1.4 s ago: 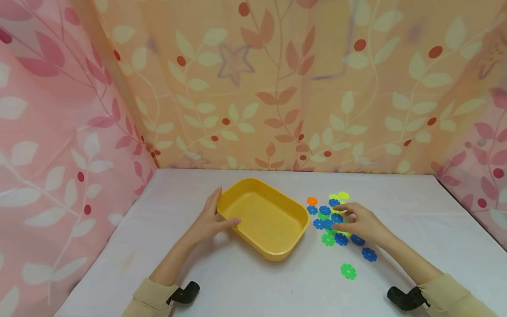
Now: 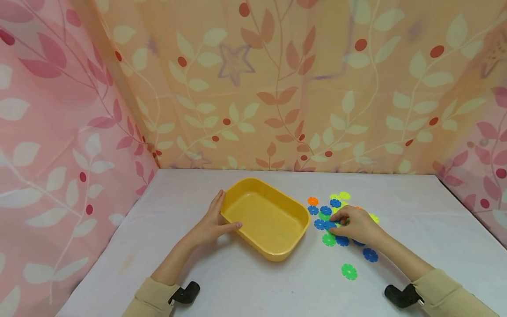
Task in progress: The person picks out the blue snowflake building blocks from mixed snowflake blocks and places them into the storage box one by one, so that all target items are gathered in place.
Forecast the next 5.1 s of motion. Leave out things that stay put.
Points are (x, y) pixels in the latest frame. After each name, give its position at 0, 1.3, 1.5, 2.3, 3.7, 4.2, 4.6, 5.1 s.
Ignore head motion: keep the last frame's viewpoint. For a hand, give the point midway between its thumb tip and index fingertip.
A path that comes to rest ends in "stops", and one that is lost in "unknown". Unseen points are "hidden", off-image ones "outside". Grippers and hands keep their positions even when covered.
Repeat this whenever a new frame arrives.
blue snowflake block: (330, 226) (244, 179) (239, 187) (234, 213) stops
right hand: (330, 227) (244, 181) (239, 189) (233, 214) (256, 172) (304, 189) (326, 210) (327, 211)

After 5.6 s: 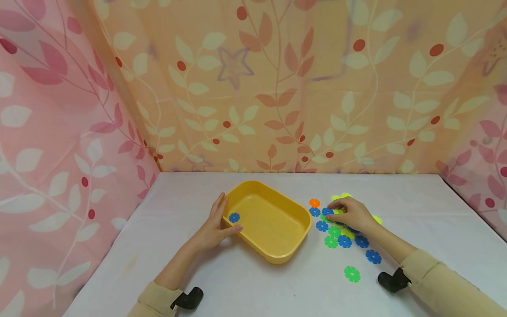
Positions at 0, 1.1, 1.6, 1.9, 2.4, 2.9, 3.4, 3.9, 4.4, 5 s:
blue snowflake block: (327, 212) (327, 213) (326, 213) (327, 213) (324, 209) (309, 194) (264, 181) (242, 179) (243, 192) (242, 207)
right hand: (327, 213) (326, 214) (326, 215) (326, 214) (324, 210) (309, 195) (263, 181) (241, 180) (240, 195) (241, 209)

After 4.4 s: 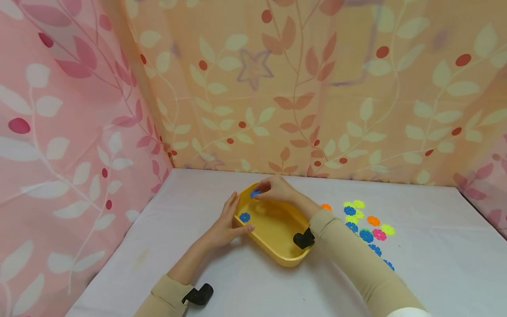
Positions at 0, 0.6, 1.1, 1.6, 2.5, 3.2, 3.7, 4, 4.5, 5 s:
blue snowflake block: (256, 193) (254, 207) stops
right hand: (253, 195) (252, 209) (253, 210) (253, 211) (279, 165) (341, 213) (356, 242) (357, 247) stops

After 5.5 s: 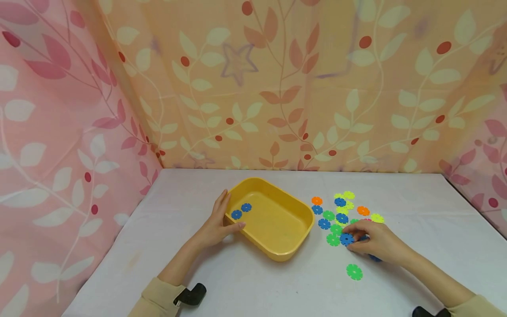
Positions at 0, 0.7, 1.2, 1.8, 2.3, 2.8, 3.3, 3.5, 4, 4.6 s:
blue snowflake block: (347, 240) (304, 210) (263, 211) (257, 209) (256, 205) (256, 204) (254, 202) stops
right hand: (345, 242) (303, 212) (260, 214) (255, 211) (254, 207) (256, 206) (255, 205) (253, 205) (254, 198) (306, 186)

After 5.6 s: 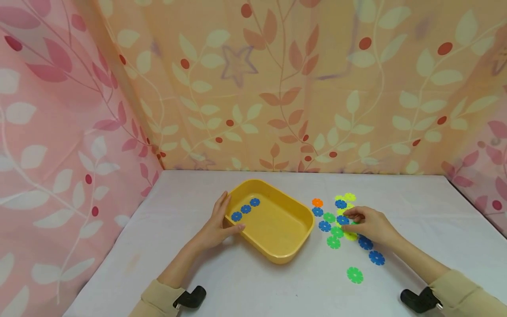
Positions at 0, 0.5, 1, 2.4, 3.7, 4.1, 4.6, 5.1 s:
blue snowflake block: (343, 220) (343, 221) (343, 222) (255, 219) (247, 227) stops
right hand: (342, 223) (342, 224) (342, 225) (255, 221) (250, 213) (282, 196) (318, 207) (326, 225)

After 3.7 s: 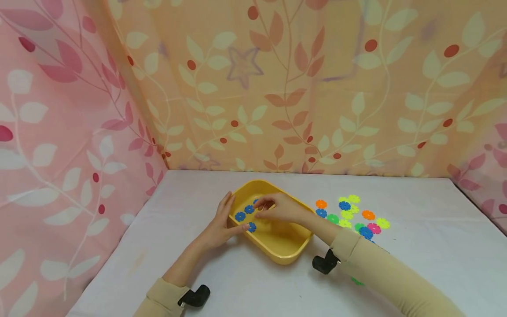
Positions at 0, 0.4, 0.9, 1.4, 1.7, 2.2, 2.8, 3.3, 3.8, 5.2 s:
blue snowflake block: (328, 227) (328, 227) (328, 227) (328, 227) (329, 228) (328, 227) (327, 226) (328, 222) (302, 201) (260, 217)
right hand: (254, 213) (286, 197) (322, 208) (330, 227) (328, 229) (327, 228) (326, 229) (328, 224) (301, 205) (258, 220)

